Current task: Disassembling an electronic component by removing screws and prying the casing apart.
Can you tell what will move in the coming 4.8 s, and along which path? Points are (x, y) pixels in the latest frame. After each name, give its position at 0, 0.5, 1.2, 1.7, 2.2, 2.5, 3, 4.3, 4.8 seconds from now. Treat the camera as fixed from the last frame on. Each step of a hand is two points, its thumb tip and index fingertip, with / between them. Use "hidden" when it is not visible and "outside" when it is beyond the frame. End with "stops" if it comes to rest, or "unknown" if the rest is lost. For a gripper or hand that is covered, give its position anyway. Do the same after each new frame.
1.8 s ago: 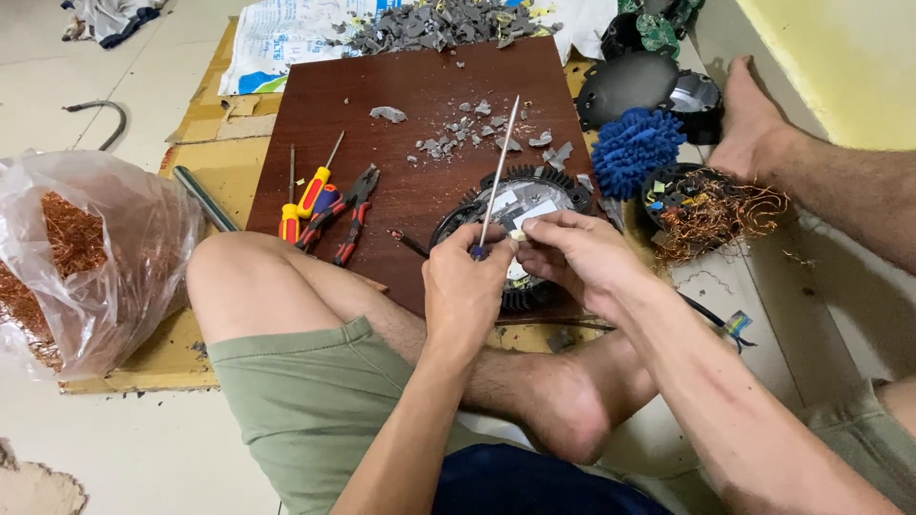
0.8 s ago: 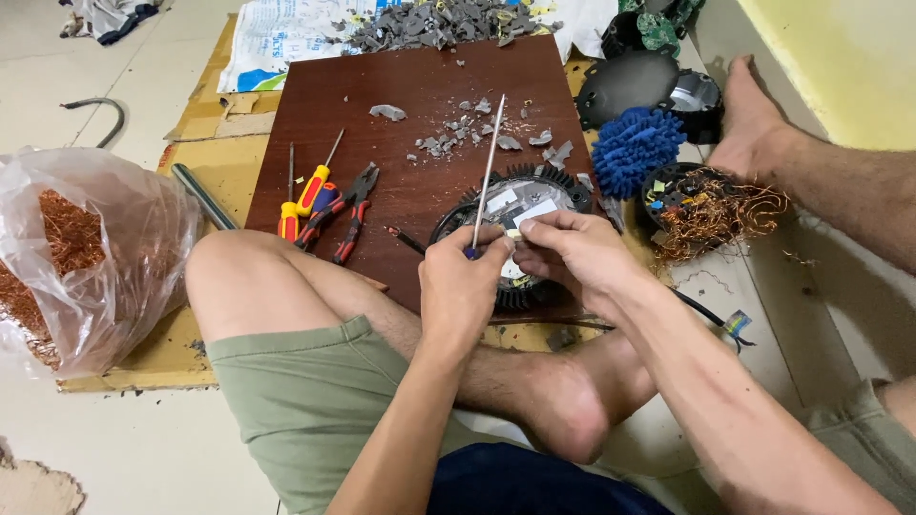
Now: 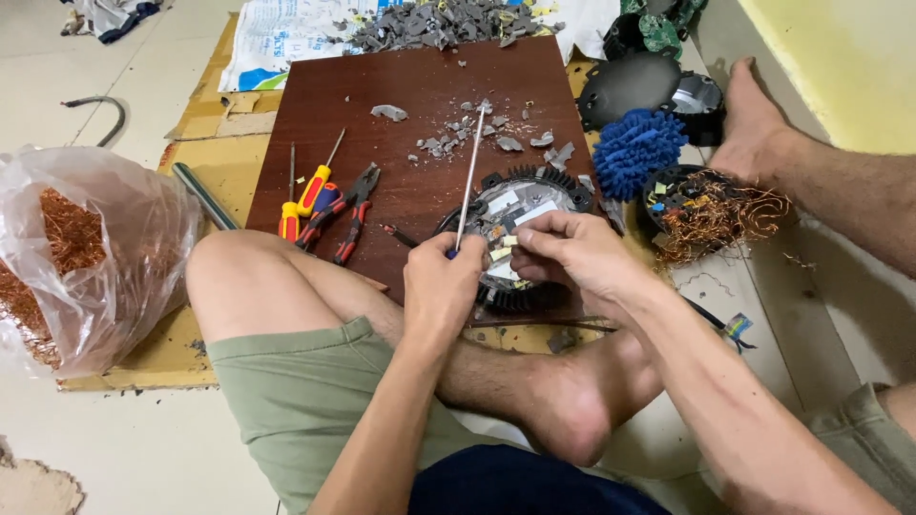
long flathead screwdriver with blue handle: (464, 210) (484, 207) (463, 237) (421, 242) (449, 254) stops
knife with wooden handle: (372, 282) (372, 282) (372, 282) (350, 266) (335, 256) (328, 250) (366, 249) (485, 297) (486, 298)
small pale yellow taped component: (510, 240) (507, 245) (517, 225) (533, 229) (537, 226) (533, 219) (536, 212) (552, 231) (549, 235)
left hand: (482, 253)/(486, 258) (496, 255)/(495, 243) (466, 250)/(476, 256) (443, 257)/(429, 240) (342, 236)/(328, 240) (370, 251)/(370, 260) (383, 224)/(371, 236) (522, 265)/(524, 277) (522, 275)/(521, 292)
right hand: (521, 234)/(518, 236) (516, 242)/(515, 234) (526, 226)/(521, 213) (543, 223)/(538, 227) (542, 229)/(537, 222) (537, 223)/(532, 216) (550, 207)/(540, 210) (560, 210)/(549, 224) (558, 214)/(546, 231)

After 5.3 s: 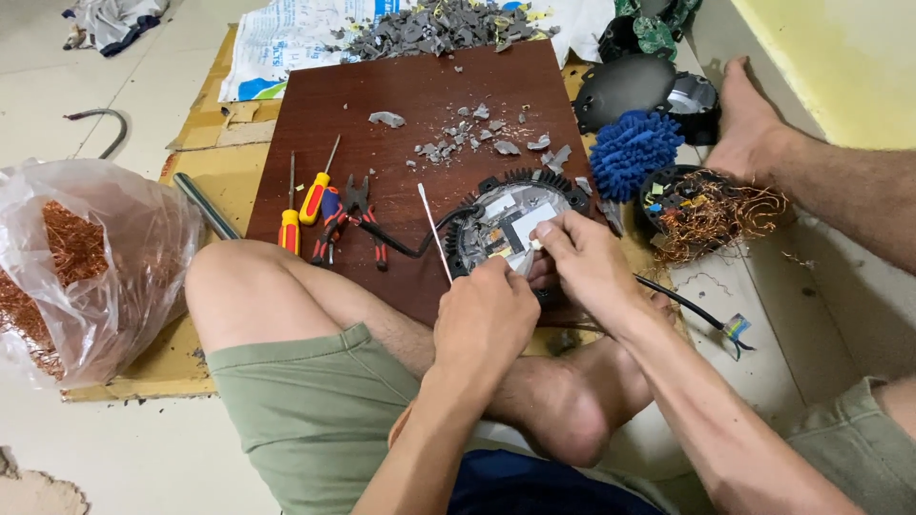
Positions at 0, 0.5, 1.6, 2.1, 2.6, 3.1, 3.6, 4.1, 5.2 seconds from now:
knife with wooden handle: (472, 315) (460, 324) (454, 326) (451, 326) (434, 326) (434, 326) (433, 328) (433, 329) (463, 320)
small pale yellow taped component: (537, 243) (533, 244) (529, 248) (524, 252) (523, 252) (523, 255) (523, 256) (523, 256) (527, 243)
left hand: (511, 279)/(514, 289) (515, 266)/(513, 284) (513, 267)/(511, 282) (509, 265)/(509, 286) (505, 274)/(504, 292) (503, 271)/(504, 289) (501, 274)/(502, 291) (502, 273)/(504, 297) (522, 247)/(510, 246)
right hand: (542, 226)/(534, 240) (544, 225)/(531, 242) (536, 229)/(530, 248) (528, 235)/(519, 253) (533, 234)/(523, 251) (529, 234)/(519, 253) (530, 232)/(520, 254) (528, 235)/(520, 256) (536, 216)/(532, 229)

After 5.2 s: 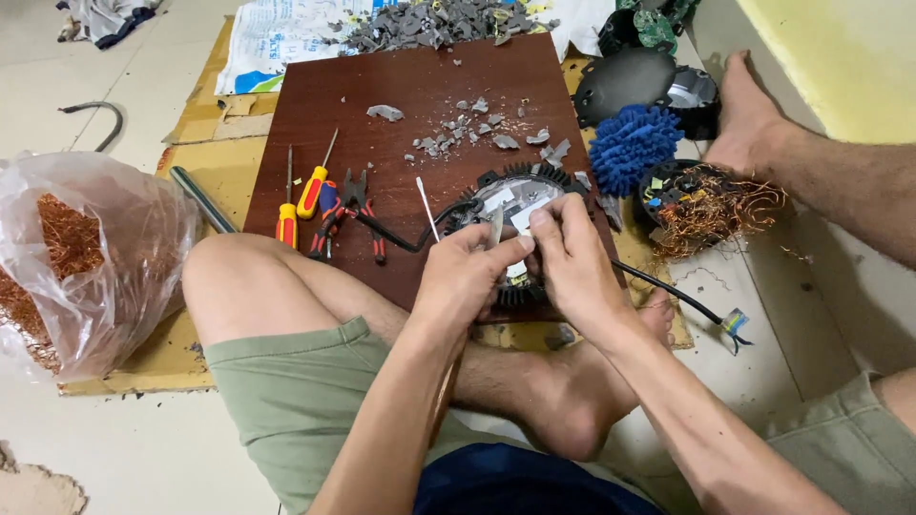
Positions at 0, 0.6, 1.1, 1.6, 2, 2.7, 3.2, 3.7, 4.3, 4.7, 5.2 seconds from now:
knife with wooden handle: (464, 318) (460, 327) (455, 325) (457, 327) (444, 326) (468, 303) (464, 308) (466, 294) (464, 296) (464, 297) (447, 292)
small pale yellow taped component: (528, 240) (523, 246) (528, 247) (529, 239) (548, 211) (547, 223) (541, 233) (534, 235) (520, 244) (521, 250) (530, 248)
left hand: (523, 245)/(511, 243) (506, 247)/(511, 258) (523, 253)/(518, 256) (510, 251)/(511, 262) (498, 240)/(463, 238) (524, 243)/(528, 253) (521, 249)/(518, 261) (517, 247)/(517, 258) (513, 259)/(505, 260) (513, 265)/(502, 284) (492, 243)/(496, 255)
right hand: (538, 214)/(534, 226) (531, 217)/(520, 236) (530, 221)/(526, 241) (540, 213)/(529, 226) (562, 208)/(561, 214) (557, 201)/(547, 226) (542, 210)/(549, 229) (533, 214)/(545, 237) (520, 237)/(535, 260) (517, 247)/(526, 270) (529, 227)/(530, 249)

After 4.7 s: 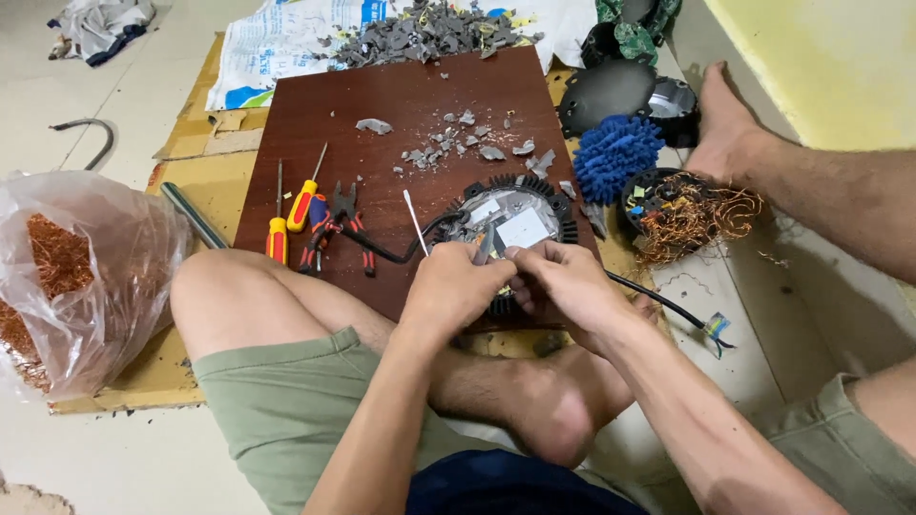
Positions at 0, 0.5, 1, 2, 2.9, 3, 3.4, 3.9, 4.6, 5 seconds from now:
knife with wooden handle: (455, 303) (438, 298) (458, 324) (469, 309) (448, 343) (448, 343) (453, 343) (477, 314) (473, 325) (482, 322)
small pale yellow taped component: (511, 256) (520, 254) (516, 231) (540, 241) (540, 253) (540, 253) hidden hidden (548, 252) (548, 253)
left hand: (503, 270)/(493, 289) (482, 249)/(486, 261) (508, 231)/(504, 259) (528, 265)/(537, 281) (527, 274)/(524, 281) (529, 276)/(525, 281) (533, 273)/(531, 279) (534, 269)/(545, 275) (538, 269)/(545, 284) (538, 268)/(546, 283)
right hand: (507, 253)/(516, 275) (518, 233)/(520, 254) (518, 223)/(526, 243) (551, 199)/(543, 240) (551, 208)/(550, 252) (546, 208)/(547, 255) (550, 205)/(551, 248) (551, 205)/(535, 221) (541, 201)/(526, 225) (552, 223)/(539, 240)

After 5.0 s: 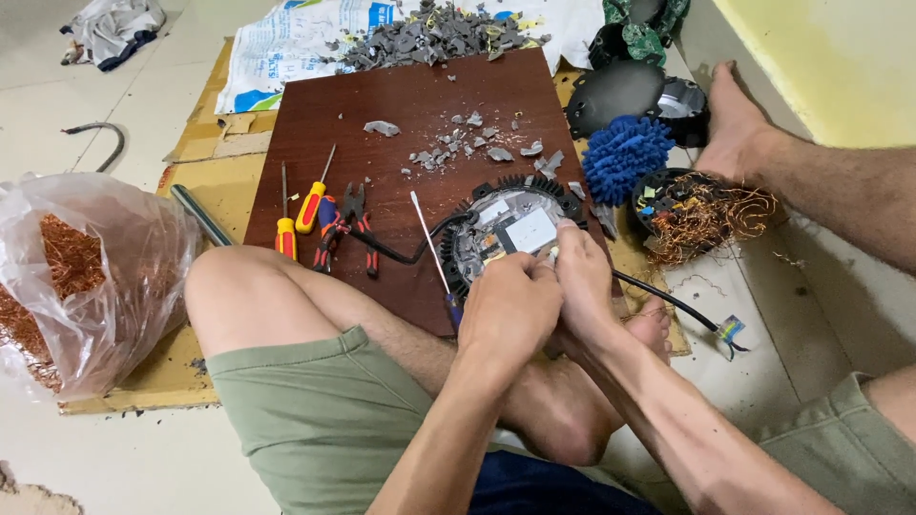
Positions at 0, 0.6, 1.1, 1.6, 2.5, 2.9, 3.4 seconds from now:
knife with wooden handle: (487, 322) (485, 317) (485, 318) (472, 304) (472, 298) (485, 303) (485, 300)
small pale yellow taped component: (552, 253) (549, 250) (549, 254) (543, 241) (521, 241) (533, 232) (540, 230)
left hand: (542, 268)/(551, 283) (546, 269)/(551, 277) (536, 269)/(540, 279) (524, 248)/(532, 268) (521, 250)/(508, 252) (511, 239)/(530, 259) (529, 258)/(532, 261)
right hand: (557, 224)/(544, 241) (547, 231)/(533, 255) (546, 233)/(540, 254) (550, 220)/(543, 233) (528, 218)/(519, 241) (548, 210)/(539, 232) (552, 213)/(549, 234)

